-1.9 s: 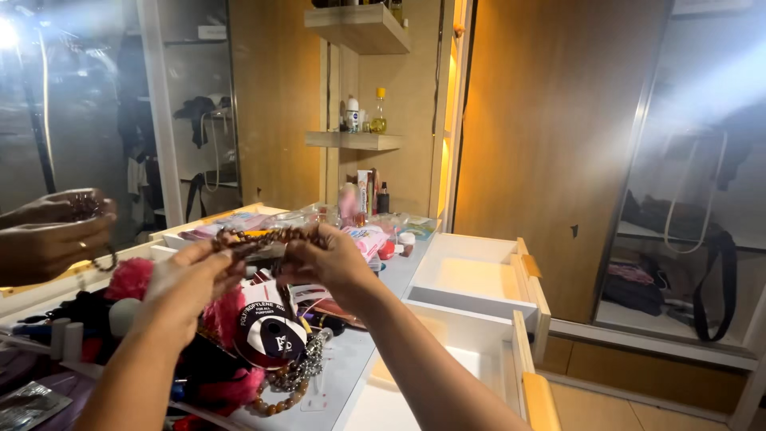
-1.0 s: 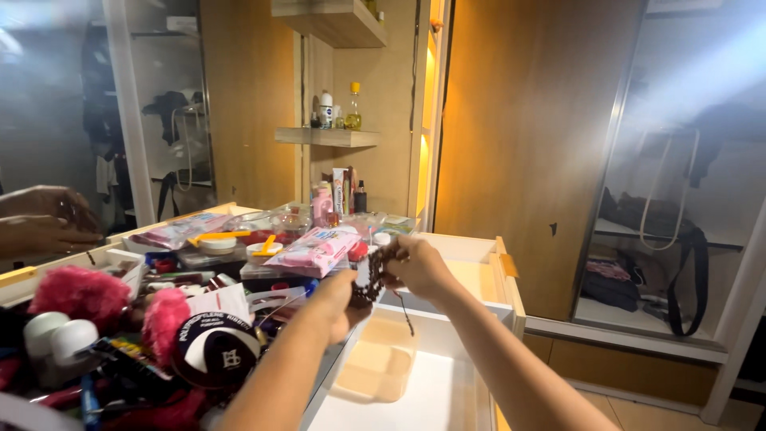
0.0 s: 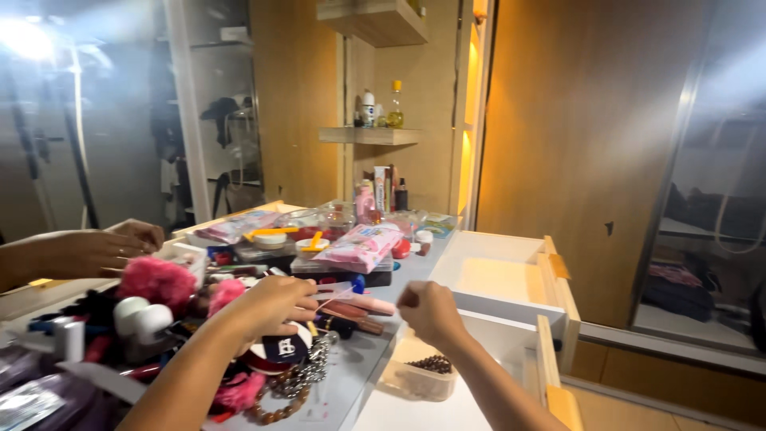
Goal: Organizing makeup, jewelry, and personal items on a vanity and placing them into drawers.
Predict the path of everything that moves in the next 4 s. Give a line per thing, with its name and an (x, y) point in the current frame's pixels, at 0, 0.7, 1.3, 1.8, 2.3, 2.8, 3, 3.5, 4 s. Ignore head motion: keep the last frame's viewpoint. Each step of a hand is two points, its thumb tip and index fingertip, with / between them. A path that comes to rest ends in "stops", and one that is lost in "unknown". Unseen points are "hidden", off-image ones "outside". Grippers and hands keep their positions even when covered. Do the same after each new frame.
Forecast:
bunch of silver and brown bead jewelry: (299, 377) (293, 362) (300, 319) (296, 314) (283, 283) (291, 259) (314, 262) (399, 271) (430, 338)
left hand: (311, 286)/(315, 295) (261, 289)/(290, 308) (277, 336)/(292, 321) (263, 291)/(275, 299) (241, 263)/(259, 263) (243, 262)/(264, 262) (260, 271)/(279, 270) (380, 268)/(388, 276) (407, 294)/(403, 311)
right hand: (403, 310)/(403, 307) (275, 340)/(278, 341) (297, 246)/(297, 253) (321, 272)/(316, 266) (305, 284)/(298, 284) (291, 254)/(292, 256) (312, 240)/(312, 241) (402, 243)/(403, 243) (436, 320)/(437, 318)

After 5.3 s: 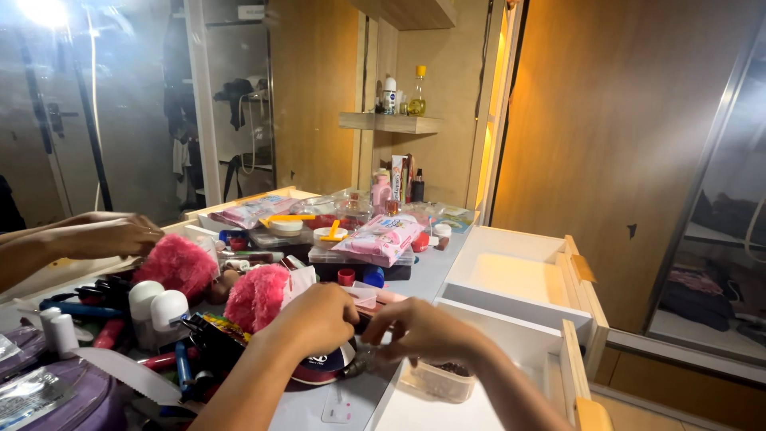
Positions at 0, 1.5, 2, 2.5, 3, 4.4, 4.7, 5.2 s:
ribbon roll with navy and white label: (321, 360) (341, 372) (348, 354) (376, 321) (411, 307) (483, 360) (578, 354) outside
left hand: (344, 329)/(351, 324) (365, 341)/(354, 308) (362, 375)/(341, 305) (373, 284)/(342, 260) (378, 292)/(386, 293) (460, 399)/(430, 369) (524, 356)/(525, 349) outside
right hand: (383, 359)/(373, 346) (444, 328)/(441, 324) (398, 319)/(399, 319) (400, 303)/(398, 308) (442, 292)/(433, 306) (509, 349)/(495, 336) (587, 346)/(572, 335) outside

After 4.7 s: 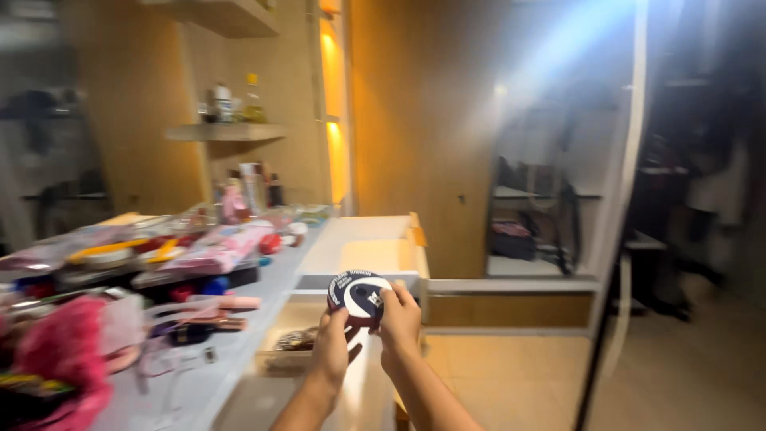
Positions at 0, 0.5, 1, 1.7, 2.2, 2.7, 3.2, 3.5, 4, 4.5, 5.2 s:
ribbon roll with navy and white label: (360, 297) (616, 316) outside hidden hidden hidden hidden hidden hidden hidden hidden
black device with wrapped cord: outside outside outside outside outside outside (1, 384) (16, 366) (45, 359) (77, 313) (329, 237)
left hand: (341, 312)/(348, 307) (535, 313)/(548, 326) outside (632, 341)/(649, 360) (322, 233)/(332, 244) outside outside outside outside outside (274, 211)/(312, 228)
right hand: (385, 291)/(377, 286) (606, 316)/(591, 307) outside (634, 348)/(626, 337) (330, 237)/(324, 234) (58, 357)/(65, 346) (40, 367)/(45, 372) (56, 350)/(57, 363) (48, 355)/(66, 348) (114, 302)/(86, 319) (357, 235)/(336, 239)

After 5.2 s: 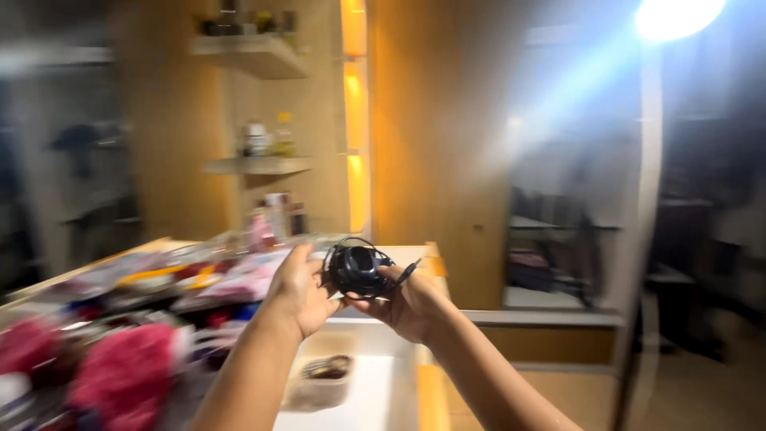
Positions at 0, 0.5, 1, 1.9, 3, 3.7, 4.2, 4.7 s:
black device with wrapped cord: (357, 268) (635, 318) outside outside hidden hidden hidden hidden
fluffy pink zip pouch: (123, 371) (123, 371) (123, 371) (123, 371) (123, 371) (109, 365) (115, 337) (177, 313)
left hand: (307, 243)/(339, 259) (588, 288)/(598, 312) outside outside (296, 285)/(304, 288) (103, 407)/(99, 415) (82, 397)/(77, 404) (166, 319)/(165, 298)
right hand: (384, 267)/(363, 270) (671, 320)/(637, 324) outside outside (319, 321)/(311, 316) (103, 416)/(122, 399) (150, 332)/(118, 326) (180, 312)/(188, 305)

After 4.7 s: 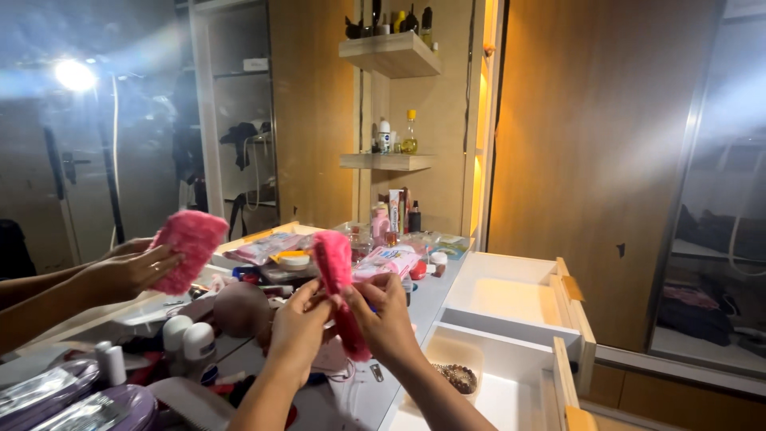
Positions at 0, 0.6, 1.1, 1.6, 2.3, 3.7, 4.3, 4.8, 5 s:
fluffy pink zip pouch: (340, 293) (359, 285) (365, 317) (344, 310) (284, 269) (389, 329) (386, 306) (396, 315) (428, 298)
left hand: (335, 298)/(333, 279) (316, 287)/(311, 270) (351, 295)/(345, 280) (306, 281)/(315, 279) (251, 259)/(248, 235) (380, 305)/(378, 290) (349, 274)/(351, 251) (366, 267)/(348, 232) (392, 294)/(377, 277)
right hand: (346, 294)/(351, 288) (407, 282)/(396, 283) (385, 298)/(379, 296) (383, 300)/(380, 281) (340, 345)/(331, 337) (383, 284)/(387, 278) (444, 283)/(446, 289) (399, 282)/(400, 275) (444, 276)/(437, 270)

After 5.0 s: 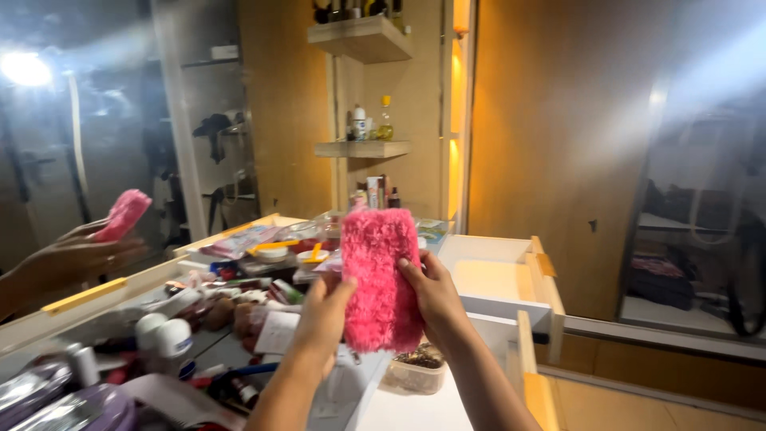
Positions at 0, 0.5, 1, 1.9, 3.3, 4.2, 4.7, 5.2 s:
fluffy pink zip pouch: (381, 280) (596, 318) outside outside hidden hidden hidden hidden
white printed paper slip: (279, 333) (279, 333) hidden hidden (300, 330) (293, 281) (259, 274) (246, 272)
left hand: (351, 280)/(338, 265) (576, 314)/(568, 278) outside outside (277, 285)/(284, 292) (280, 287)/(278, 277) (246, 280)/(246, 268) (234, 277)/(233, 267)
right hand: (402, 260)/(396, 255) (627, 303)/(617, 286) outside outside (318, 316)/(319, 299) (320, 271)/(316, 277) (303, 310)/(305, 298) (309, 266)/(312, 276)

